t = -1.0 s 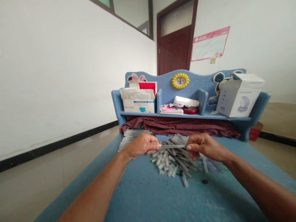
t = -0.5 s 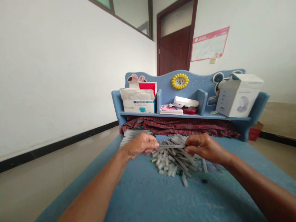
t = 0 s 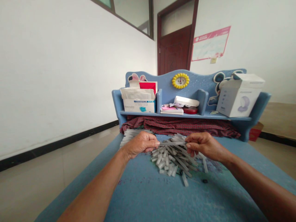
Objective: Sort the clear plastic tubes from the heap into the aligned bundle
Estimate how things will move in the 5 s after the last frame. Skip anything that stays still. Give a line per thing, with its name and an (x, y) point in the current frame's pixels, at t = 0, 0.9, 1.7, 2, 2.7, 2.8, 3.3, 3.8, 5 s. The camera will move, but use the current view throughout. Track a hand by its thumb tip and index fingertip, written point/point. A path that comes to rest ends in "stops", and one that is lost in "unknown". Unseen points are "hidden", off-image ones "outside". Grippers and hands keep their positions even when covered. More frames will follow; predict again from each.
clear plastic tube: (172, 144) (172, 146) (172, 146) (172, 146) (171, 146) (171, 147) (172, 148) (144, 140) hidden
left hand: (160, 144)/(157, 150) (162, 146)/(158, 152) (162, 145)/(156, 151) (162, 145)/(157, 152) (160, 146)/(156, 154) (160, 146)/(156, 154) (161, 146)/(157, 154) (145, 139)/(140, 145) (167, 148)/(160, 156)
right hand: (185, 146)/(188, 149) (183, 144)/(189, 150) (184, 145)/(188, 149) (183, 144)/(188, 151) (186, 149)/(187, 148) (186, 149)/(186, 148) (189, 151)/(189, 153) (198, 146)/(197, 148) (182, 152)/(182, 148)

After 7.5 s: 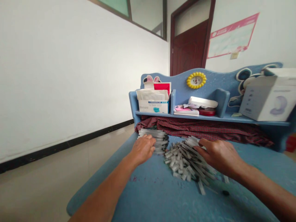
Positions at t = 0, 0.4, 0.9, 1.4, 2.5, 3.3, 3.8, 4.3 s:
clear plastic tube: hidden (187, 147) (189, 149) (189, 154) (190, 153) (188, 151) (190, 153) (185, 149)
left hand: (154, 148)/(154, 149) (177, 151)/(177, 152) (181, 152)/(179, 156) (180, 156)/(178, 160) (181, 156)/(179, 161) (180, 155)/(176, 163) (181, 157)/(177, 164) (177, 153)/(174, 159)
right hand: (197, 147)/(203, 150) (195, 142)/(202, 154) (200, 149)/(203, 154) (198, 150)/(202, 158) (198, 150)/(205, 160) (202, 150)/(204, 150) (200, 154)/(202, 151) (202, 148)/(201, 147)

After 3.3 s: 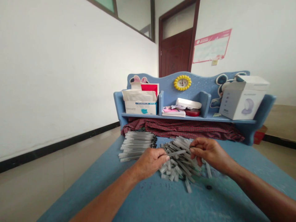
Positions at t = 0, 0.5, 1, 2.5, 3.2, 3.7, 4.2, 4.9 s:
clear plastic tube: (176, 153) (177, 155) (173, 151) (162, 143) (172, 160) (187, 174) (219, 158) hidden
left hand: (168, 158)/(164, 166) (169, 160)/(165, 167) (166, 155)/(163, 163) (157, 147)/(154, 153) (171, 166)/(172, 168) (180, 176)/(169, 184) (152, 167)/(140, 180) (154, 148)/(151, 152)
right hand: (189, 151)/(191, 150) (187, 154)/(188, 152) (189, 148)/(188, 147) (198, 150)/(200, 155) (185, 164)/(189, 168) (203, 178)/(209, 185) (232, 164)/(239, 171) (186, 148)/(193, 150)

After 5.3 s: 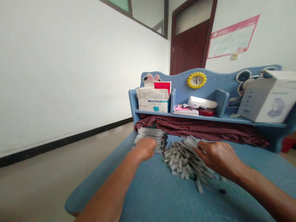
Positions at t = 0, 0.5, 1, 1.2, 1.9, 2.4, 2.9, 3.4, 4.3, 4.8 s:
clear plastic tube: hidden hidden (190, 154) (189, 152) (194, 147) stops
left hand: (150, 153)/(153, 155) (156, 148)/(156, 150) (181, 158)/(183, 161) (178, 158)/(178, 158) (181, 152)/(179, 158) (182, 151)/(179, 158) (182, 151)/(179, 158) (182, 152)/(179, 159) stops
right hand: (196, 148)/(203, 153) (195, 149)/(199, 156) (195, 148)/(203, 159) (201, 144)/(208, 156) (207, 141)/(209, 152) (209, 143)/(209, 150) (208, 141)/(207, 148) (208, 142)/(211, 152) (210, 152)/(210, 150) (209, 145)/(212, 146)

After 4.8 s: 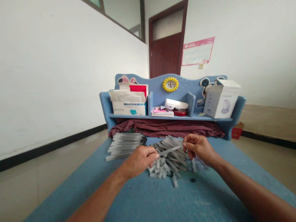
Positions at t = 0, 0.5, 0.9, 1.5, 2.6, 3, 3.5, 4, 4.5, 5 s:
clear plastic tube: (169, 150) (162, 148) (146, 142) (155, 147) (164, 152) (170, 164) (176, 161) (176, 161) (177, 164) (171, 161)
small black cap: hidden hidden hidden hidden (194, 192) (194, 192) (194, 192) (209, 175) (203, 164) (200, 171)
left hand: (159, 156)/(155, 164) (152, 153)/(149, 160) (139, 146)/(135, 152) (148, 152)/(144, 159) (155, 156)/(152, 163) (165, 168)/(163, 174) (165, 165)/(160, 173) (165, 165)/(160, 172) (164, 166)/(159, 175) (164, 163)/(157, 174)
right hand: (181, 144)/(185, 145) (185, 141)/(187, 145) (185, 145)/(183, 147) (183, 149)/(182, 153) (186, 146)/(186, 150) (176, 165)/(177, 162) (194, 166)/(196, 163) (208, 170)/(208, 180) (203, 165)/(205, 172) (178, 163)/(185, 167)

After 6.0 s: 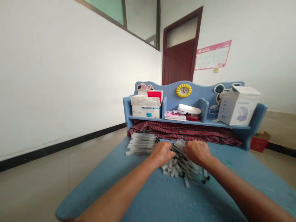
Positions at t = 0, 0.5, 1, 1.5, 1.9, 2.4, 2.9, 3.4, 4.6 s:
left hand: (174, 154)/(171, 153) (145, 150)/(147, 152) (143, 153)/(147, 155) (161, 147)/(160, 148) (175, 153)/(176, 154) (170, 149)/(170, 152) (170, 154)/(169, 159) (169, 154)/(169, 160) (169, 152)/(166, 160)
right hand: (187, 146)/(190, 149) (194, 145)/(197, 148) (195, 143)/(198, 148) (189, 143)/(193, 149) (180, 150)/(186, 158) (186, 142)/(188, 152) (187, 154)/(193, 159) (186, 150)/(194, 160) (186, 149)/(191, 154)

